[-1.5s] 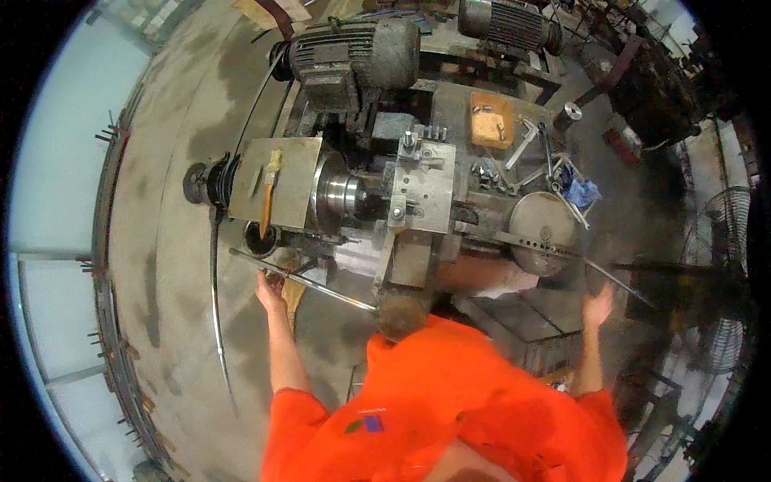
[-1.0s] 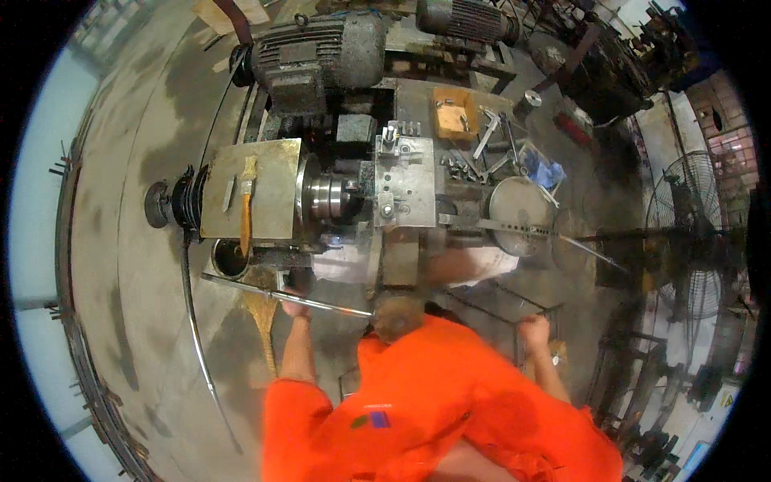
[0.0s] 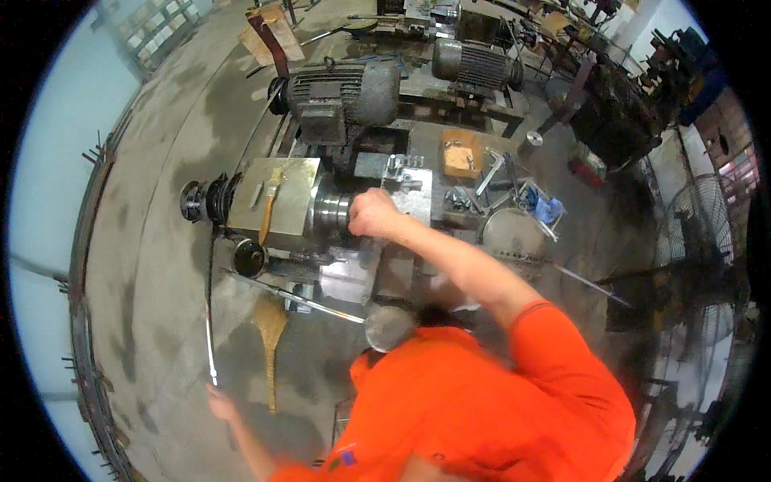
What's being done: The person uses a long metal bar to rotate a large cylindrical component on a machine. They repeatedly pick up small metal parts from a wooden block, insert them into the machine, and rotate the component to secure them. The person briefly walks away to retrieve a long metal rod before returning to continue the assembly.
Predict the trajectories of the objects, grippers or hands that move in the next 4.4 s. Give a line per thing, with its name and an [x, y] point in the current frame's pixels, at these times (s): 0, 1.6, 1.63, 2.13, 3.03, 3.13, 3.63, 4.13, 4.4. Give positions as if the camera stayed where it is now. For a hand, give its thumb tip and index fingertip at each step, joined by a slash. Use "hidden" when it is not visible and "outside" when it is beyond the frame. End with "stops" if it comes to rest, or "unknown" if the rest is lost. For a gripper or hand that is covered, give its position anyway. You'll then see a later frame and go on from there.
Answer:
long curved metal lever: [208, 331] [226, 341] stops
small cylindrical metal part: hidden [455, 225] [456, 225] [469, 211] [472, 201] [473, 201] [475, 214] stops
thin deburring tool: hidden hidden hidden hidden hidden [539, 175] [513, 192] stops
left hand: [204, 379]/[213, 389] [457, 209]/[461, 212] [458, 209]/[462, 211] [466, 195]/[482, 202] [472, 180]/[486, 188] [475, 179]/[487, 187] [479, 197]/[488, 197] [482, 204]/[489, 202] [483, 202]/[487, 198]
right hand: [360, 226]/[359, 220] [497, 181]/[495, 178] [497, 181]/[495, 178] [519, 180]/[519, 176] [546, 175]/[539, 176] [551, 179]/[542, 177] [536, 221]/[526, 202] [527, 227]/[527, 214] [525, 226]/[522, 209]

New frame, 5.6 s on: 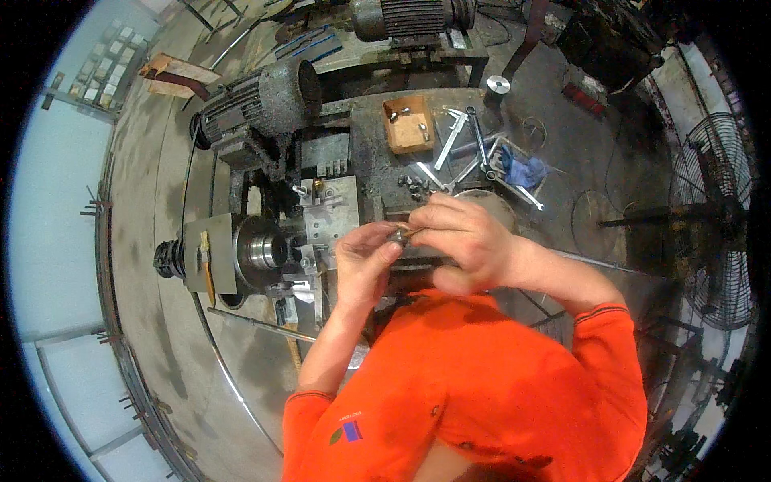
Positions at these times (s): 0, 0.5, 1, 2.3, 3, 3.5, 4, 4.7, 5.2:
long curved metal lever: [225, 377] [225, 377] [225, 377] [225, 377] [225, 377] [225, 377] [225, 377] [216, 360] [220, 337]
small cylindrical metal part: [399, 236] [403, 234] [403, 229] [431, 199] [412, 134] [396, 122] hidden hidden hidden
small cylindrical metal part: hidden hidden hidden hidden hidden hidden hidden [376, 129] [294, 237]
thin deburring tool: [413, 231] [416, 229] [415, 223] [441, 195] hidden hidden hidden hidden hidden
left hand: [396, 248]/[393, 225] [393, 238]/[399, 224] [391, 226]/[410, 221] [423, 195]/[426, 193] [415, 137]/[413, 134] [402, 138]/[405, 129] [321, 193]/[312, 178] [249, 407]/[242, 403] [248, 383]/[241, 381]
right hand: [444, 265]/[427, 243] [449, 264]/[430, 244] [449, 254]/[433, 238] [464, 219]/[449, 203] [486, 133]/[482, 122] [444, 143]/[441, 132] [417, 137]/[419, 131] [395, 137]/[386, 134] [308, 251]/[312, 242]

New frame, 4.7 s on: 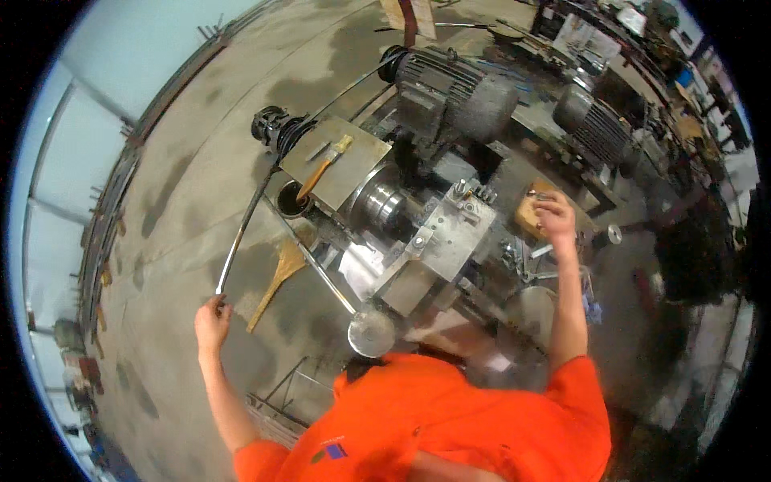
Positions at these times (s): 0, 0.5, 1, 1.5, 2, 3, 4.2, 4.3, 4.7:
long curved metal lever: [237, 241] [256, 224] [258, 234] [238, 207] [222, 236] stops
steel lever bar with round hub: [308, 257] [308, 257] [308, 257] [308, 257] [320, 257] [315, 261] [305, 297] stops
steel feed lever on large disc: [572, 398] [572, 398] [572, 398] [572, 398] [572, 398] [538, 412] [548, 414] stops
wooden-handled paintbrush: [323, 167] [323, 167] [323, 167] [323, 167] [323, 167] [323, 167] [358, 204] [390, 220] [388, 235]
small cylindrical metal part: [532, 194] [415, 212] [413, 214] stops
left hand: [228, 306]/[223, 296] [238, 283]/[232, 276] [235, 283]/[232, 280] [206, 247]/[203, 238] [317, 260]/[314, 256] [304, 223]/[303, 225] [343, 224]/[345, 211] [367, 238]/[372, 226] [381, 243]/[384, 235]
right hand: [539, 211]/[535, 204] [415, 233]/[422, 228] [404, 212]/[416, 213] [406, 222]/[413, 217] [481, 348]/[487, 339] [534, 420]/[541, 419] [546, 421]/[551, 424] stops

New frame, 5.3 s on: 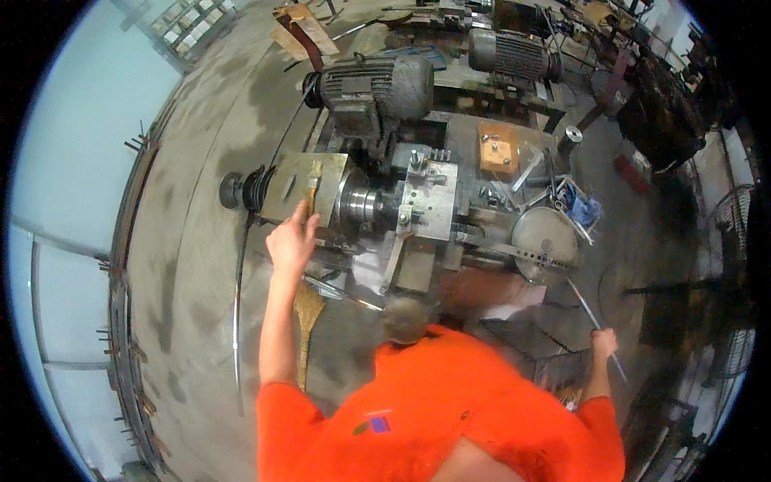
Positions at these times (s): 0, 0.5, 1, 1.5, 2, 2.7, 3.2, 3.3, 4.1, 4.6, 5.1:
steel feed lever on large disc: [596, 325] [576, 348] [565, 354] [562, 353] [561, 352] [560, 352] [558, 351] [558, 351] [556, 351] [552, 352] [549, 351]
left hand: [313, 218]/[301, 207] [294, 268]/[298, 266] stops
right hand: [598, 333]/[604, 335] [577, 379]/[581, 382] [560, 388]/[566, 392] [553, 387]/[560, 395] [552, 387]/[557, 395] [551, 381]/[557, 394] [551, 386]/[556, 394] [550, 387]/[556, 394] [548, 388]/[555, 393] [542, 390]/[546, 397] [537, 390]/[542, 398]

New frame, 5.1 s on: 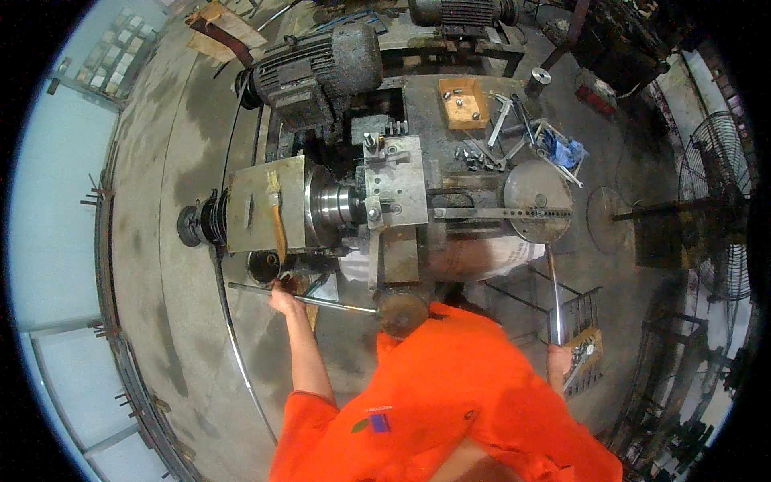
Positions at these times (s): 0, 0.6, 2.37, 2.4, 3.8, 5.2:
steel lever bar with round hub: [302, 299] [303, 299] [309, 301] [310, 304] [326, 333] [326, 333]
steel feed lever on large disc: [558, 305] [553, 290] [628, 236] [627, 236] [619, 213] [621, 211]
left hand: [275, 279]/[276, 278] [276, 281]/[278, 278] [290, 288]/[284, 289] [298, 290]/[291, 290] [384, 153]/[369, 140] [383, 152]/[369, 138]
right hand: [554, 346]/[560, 352] [549, 316]/[561, 305] [602, 209]/[607, 200] [601, 207]/[606, 199] [593, 199]/[592, 193] [594, 197]/[593, 191]

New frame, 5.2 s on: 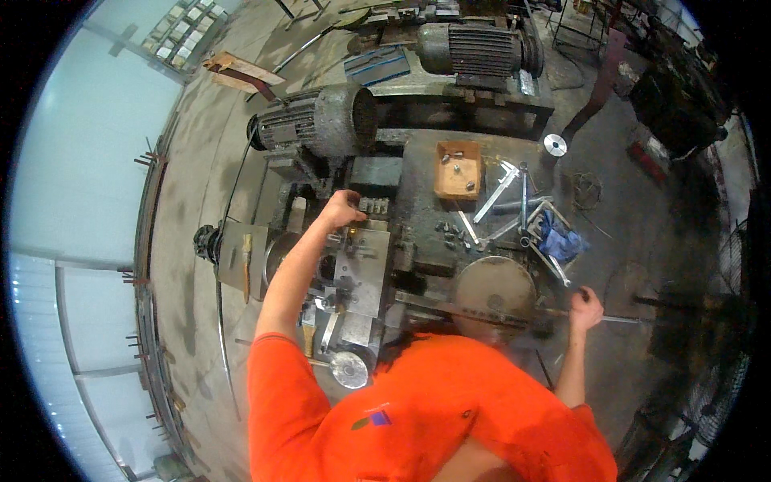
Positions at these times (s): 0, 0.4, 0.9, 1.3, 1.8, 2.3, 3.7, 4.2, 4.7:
long curved metal lever: [222, 331] [222, 331] [222, 331] [222, 331] [226, 331] [242, 344] [239, 354] [242, 330] [244, 322]
small cylindrical metal part: [330, 261] [330, 261] [330, 261] [350, 249] hidden hidden hidden hidden hidden
small cylindrical metal part: hidden hidden hidden hidden hidden hidden [454, 164] [326, 260] [323, 254]
left hand: [364, 218]/[358, 198] [364, 217]/[357, 197] [287, 261]/[285, 235] [223, 352]/[214, 342] [228, 363]/[233, 367] [253, 383]/[258, 383] [273, 411]/[268, 405] [242, 365]/[237, 356] [253, 365]/[250, 363]
right hand: [581, 294]/[584, 287] [581, 293]/[586, 286] [568, 276]/[571, 264] [322, 287]/[320, 275] [321, 272]/[327, 268] [324, 272]/[333, 263] [465, 176]/[464, 170] [337, 283]/[332, 271] [325, 266]/[329, 255]

